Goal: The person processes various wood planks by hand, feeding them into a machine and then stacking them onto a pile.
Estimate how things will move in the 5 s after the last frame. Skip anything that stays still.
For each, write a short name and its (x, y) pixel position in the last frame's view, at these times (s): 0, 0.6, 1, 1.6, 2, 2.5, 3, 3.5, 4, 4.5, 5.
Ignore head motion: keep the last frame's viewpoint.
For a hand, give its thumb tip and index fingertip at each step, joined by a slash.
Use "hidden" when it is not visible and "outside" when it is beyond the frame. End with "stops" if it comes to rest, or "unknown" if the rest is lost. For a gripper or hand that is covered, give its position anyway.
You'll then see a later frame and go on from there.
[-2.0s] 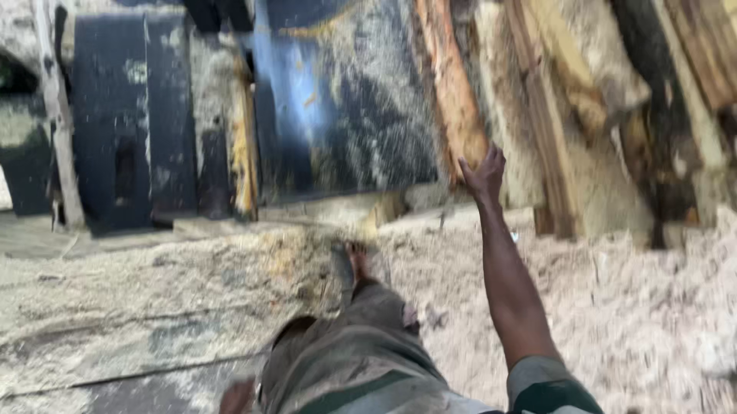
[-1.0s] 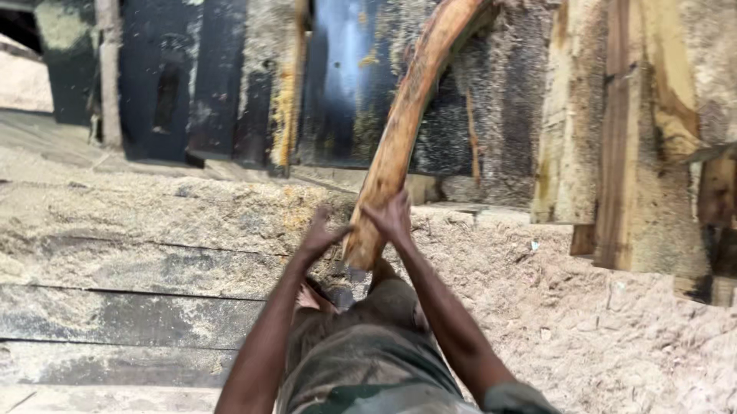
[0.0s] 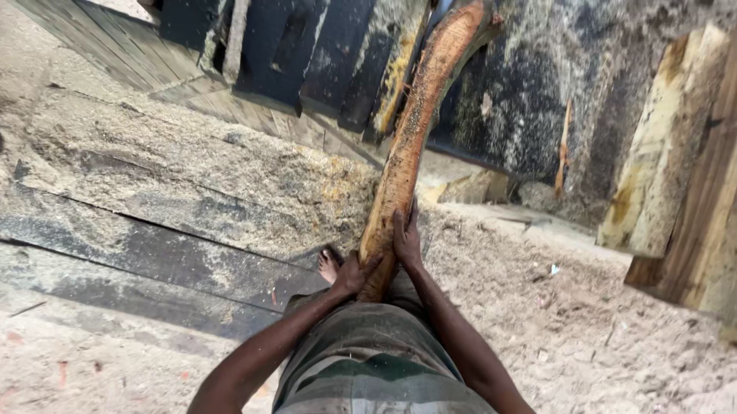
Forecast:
curved reddish-orange log: (411, 144) (428, 75) (440, 21) (454, 11) outside outside outside outside (496, 25) (467, 125) (445, 79)
left hand: (382, 261)/(368, 258) (406, 195)/(381, 169) (423, 132)/(405, 98) (413, 134)/(419, 106) (424, 114)/(426, 86) (430, 91)/(422, 61) (354, 265)/(339, 264) (329, 263)/(321, 266) (376, 221)/(364, 212) (429, 245)/(418, 243) (407, 191)/(390, 195)
right hand: (400, 216)/(418, 198) (419, 150)/(437, 135) (434, 91)/(450, 79) (443, 99)/(460, 89) (454, 77)/(467, 69) (469, 22)/(483, 19) outside (537, 164)/(586, 180) (517, 81)/(551, 67) (426, 200)/(474, 170) (406, 137)/(451, 107)

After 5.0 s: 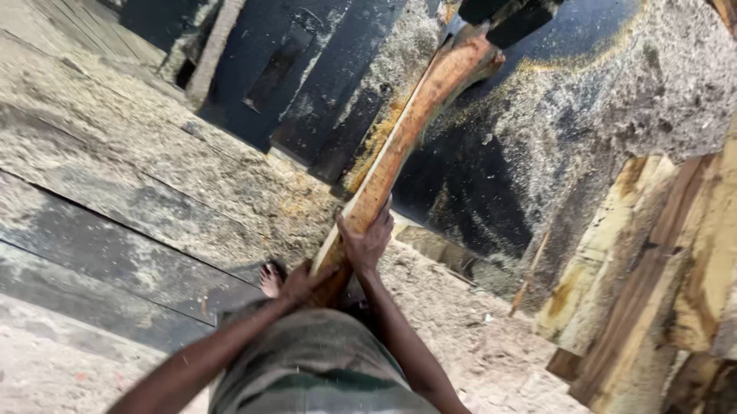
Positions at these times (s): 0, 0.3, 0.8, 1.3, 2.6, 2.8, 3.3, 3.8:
curved reddish-orange log: (394, 155) (403, 99) (419, 62) (421, 88) hidden hidden (476, 94) (414, 216)
left hand: (336, 259)/(319, 254) (373, 234)/(347, 168) (402, 165)/(381, 102) (358, 193)/(362, 173) (260, 278)/(254, 269) (260, 286)/(254, 278) (307, 299)/(303, 291) (359, 300)/(344, 286)
right hand: (341, 210)/(394, 190) (352, 159)/(405, 138) (387, 93)/(435, 79) (399, 172)/(408, 158) (453, 72)/(487, 62) (471, 172)/(509, 183) (488, 193)/(513, 194) (379, 245)/(419, 232)

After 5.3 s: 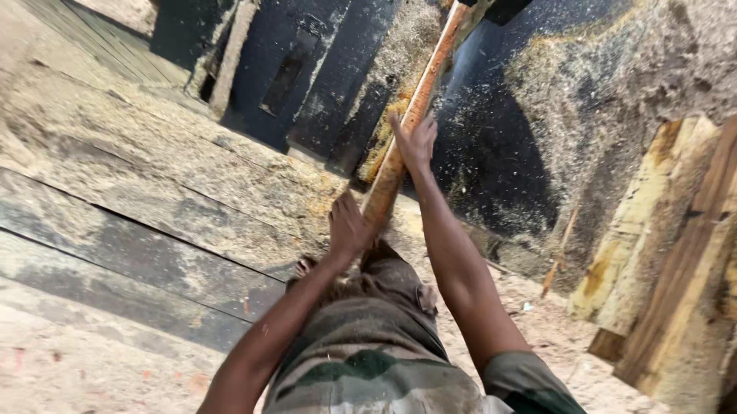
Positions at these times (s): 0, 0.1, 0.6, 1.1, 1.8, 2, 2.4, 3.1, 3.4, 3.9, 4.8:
curved reddish-orange log: (421, 101) (418, 117) (427, 74) (465, 17) (459, 17) outside (463, 35) (448, 111) (413, 152) (390, 129) (384, 96)
left hand: (380, 219)/(345, 189) (374, 247)/(362, 210) (380, 208)/(379, 187) (424, 105)/(432, 84) (346, 216)/(341, 206) (321, 242)/(311, 237) (286, 305)/(284, 309) (399, 182)/(383, 178) (378, 273)/(365, 271) (343, 252)/(341, 250) (355, 209)/(321, 170)
right hand: (389, 123)/(433, 118) (372, 160)/(425, 144) (385, 144)/(421, 135) (443, 50)/(475, 51) (466, 68)/(472, 35) (484, 27)/outside (547, 169)/(571, 186) (439, 251)/(442, 252) (400, 185)/(415, 169) (362, 162)/(387, 150) (340, 140)/(375, 130)

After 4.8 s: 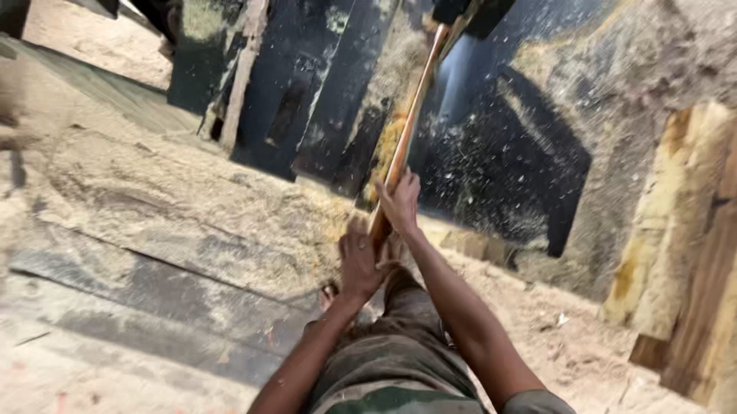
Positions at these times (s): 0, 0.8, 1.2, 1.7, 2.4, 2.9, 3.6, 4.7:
curved reddish-orange log: (411, 121) (428, 50) (440, 48) (482, 11) (482, 11) (482, 11) hidden hidden
thick pale yellow wood slab: hidden hidden hidden hidden outside outside (547, 193) (455, 165)
left hand: (396, 237)/(359, 202) (422, 122)/(405, 87) (436, 102)/(422, 59) (421, 142)/(392, 105) (343, 307)/(320, 303) (414, 253)/(401, 243) (458, 297)/(441, 269) (424, 256)/(403, 244)
right hand: (374, 171)/(407, 156) (414, 77)/(430, 74) (458, 152)/(467, 134) (472, 185)/(488, 166) (657, 295)/(683, 299) outside (433, 301)/(443, 289) (460, 211)/(471, 203)

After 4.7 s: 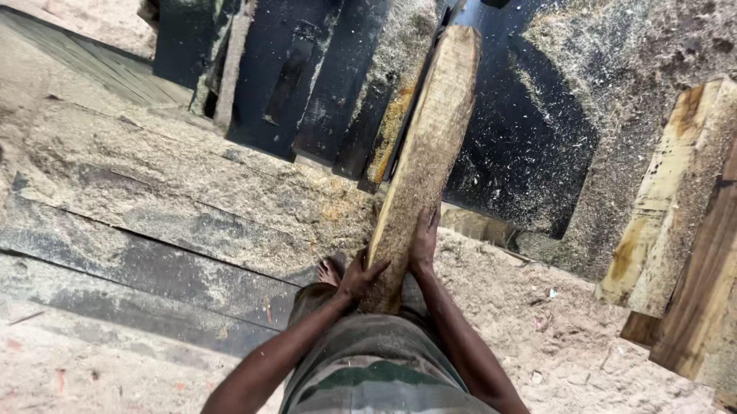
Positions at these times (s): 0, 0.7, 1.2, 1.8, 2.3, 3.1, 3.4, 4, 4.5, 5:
thick pale yellow wood slab: (426, 161) (431, 89) (430, 65) (451, 64) (446, 31) (436, 35) (444, 31) (466, 21) (461, 118) (413, 137)
left hand: (389, 252)/(372, 238) (399, 187)/(382, 154) (418, 115)/(400, 84) (388, 159)/(397, 137) (408, 90)/(410, 67) (347, 228)/(346, 219) (299, 248)/(296, 243) (307, 264)/(304, 254) (391, 240)/(376, 211) (368, 249)/(357, 240)
right hand: (426, 209)/(442, 200) (432, 141)/(445, 140) (453, 74)/(466, 77) (438, 132)/(454, 127) (456, 57)/(472, 53) (476, 7)/(487, 15) (434, 63)/(465, 41) (399, 206)/(397, 197) (427, 154)/(493, 141) (367, 190)/(433, 171)

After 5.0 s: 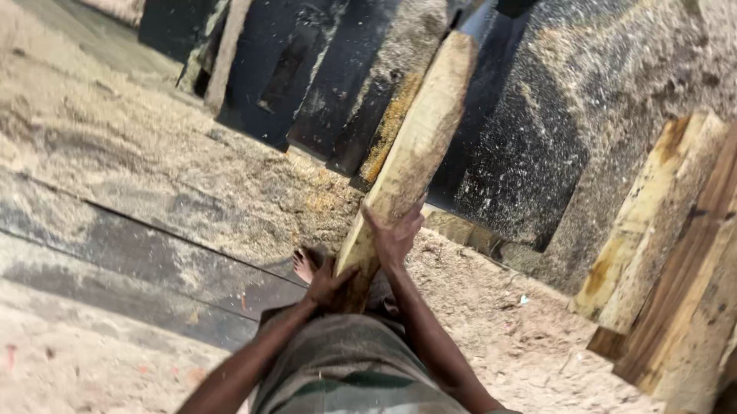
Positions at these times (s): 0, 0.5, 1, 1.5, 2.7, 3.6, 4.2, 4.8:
thick pale yellow wood slab: (412, 167) (417, 95) (417, 65) (435, 84) (446, 49) (447, 105) (403, 183) (409, 140)
left hand: (353, 273)/(339, 261) (385, 224)/(359, 166) (413, 155)/(375, 94) (363, 170)/(374, 140) (305, 226)/(304, 218) (293, 271)/(290, 262) (336, 308)/(323, 296) (339, 259)/(331, 254)
right hand: (361, 215)/(427, 201) (372, 150)/(433, 145) (401, 81)/(454, 73) (423, 153)/(420, 139) (484, 34)/(476, 26) (468, 193)/(497, 190) (355, 232)/(417, 220) (362, 172)/(424, 162)

